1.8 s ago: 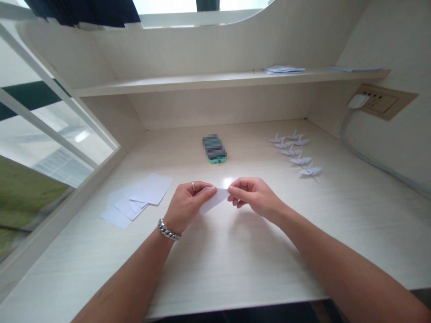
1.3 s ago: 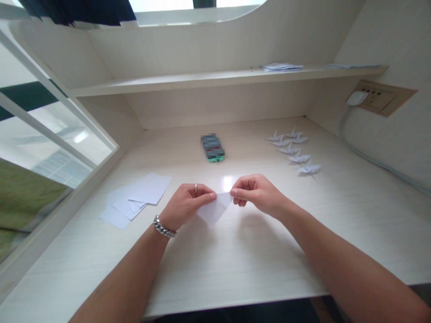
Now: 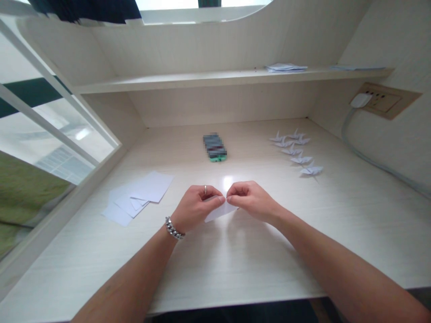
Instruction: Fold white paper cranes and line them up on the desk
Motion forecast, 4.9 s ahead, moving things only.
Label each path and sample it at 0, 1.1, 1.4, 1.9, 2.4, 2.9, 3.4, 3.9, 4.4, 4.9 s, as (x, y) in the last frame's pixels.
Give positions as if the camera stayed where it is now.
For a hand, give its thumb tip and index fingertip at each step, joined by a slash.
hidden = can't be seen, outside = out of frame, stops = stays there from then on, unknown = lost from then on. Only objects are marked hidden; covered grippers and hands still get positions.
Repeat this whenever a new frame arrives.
folded white paper: (220, 209) (209, 196) (217, 201) (224, 214) (234, 203) (228, 205) (227, 203) (228, 211) (229, 209) (234, 206)
left hand: (225, 198)/(225, 204) (214, 187)/(211, 190) (221, 192)/(219, 196) (225, 198)/(224, 204) (225, 197)/(225, 203) (227, 194)/(227, 199) (227, 193)/(225, 196) (228, 198)/(226, 201) (228, 197)/(226, 200) (225, 197)/(228, 192)
right hand: (230, 200)/(229, 205) (238, 189)/(236, 192) (232, 186)/(233, 191) (236, 180)/(239, 186) (238, 177)/(241, 182) (231, 183)/(233, 188) (227, 193)/(231, 199) (231, 182)/(233, 187) (230, 184)/(233, 191) (231, 181)/(235, 191)

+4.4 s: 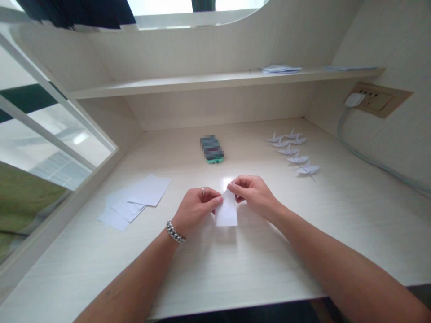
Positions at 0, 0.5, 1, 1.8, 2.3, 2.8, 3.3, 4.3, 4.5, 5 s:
folded white paper: (226, 211) (231, 208) (225, 193) (220, 200) (218, 204) stops
left hand: (225, 199)/(223, 202) (222, 199)/(225, 194) (223, 201)/(222, 199) (216, 196)/(218, 190) (216, 196)/(220, 194) (215, 191)/(215, 186) (217, 189)/(216, 184) (220, 193)/(217, 186) stops
right hand: (226, 185)/(230, 193) (227, 183)/(231, 192) (227, 187)/(229, 189) (227, 194)/(221, 190) (225, 192)/(220, 194) (222, 197)/(219, 195) (220, 199)/(219, 197) stops

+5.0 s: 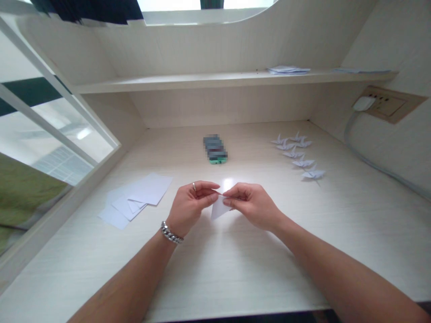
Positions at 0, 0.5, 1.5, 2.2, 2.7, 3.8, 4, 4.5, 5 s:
folded white paper: (220, 206) (218, 204) (218, 195) (216, 197) (215, 202) stops
left hand: (222, 197)/(219, 188) (224, 196)/(221, 190) (225, 195)/(219, 191) (224, 195)/(219, 190) (221, 192)/(216, 190) (213, 185)/(213, 182) (214, 193)/(214, 185) stops

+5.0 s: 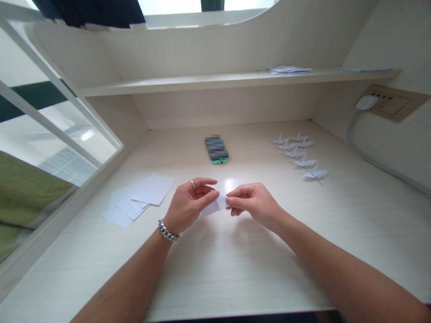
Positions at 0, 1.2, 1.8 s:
left hand: (218, 193)/(217, 185) (224, 195)/(221, 191) (227, 197)/(224, 198)

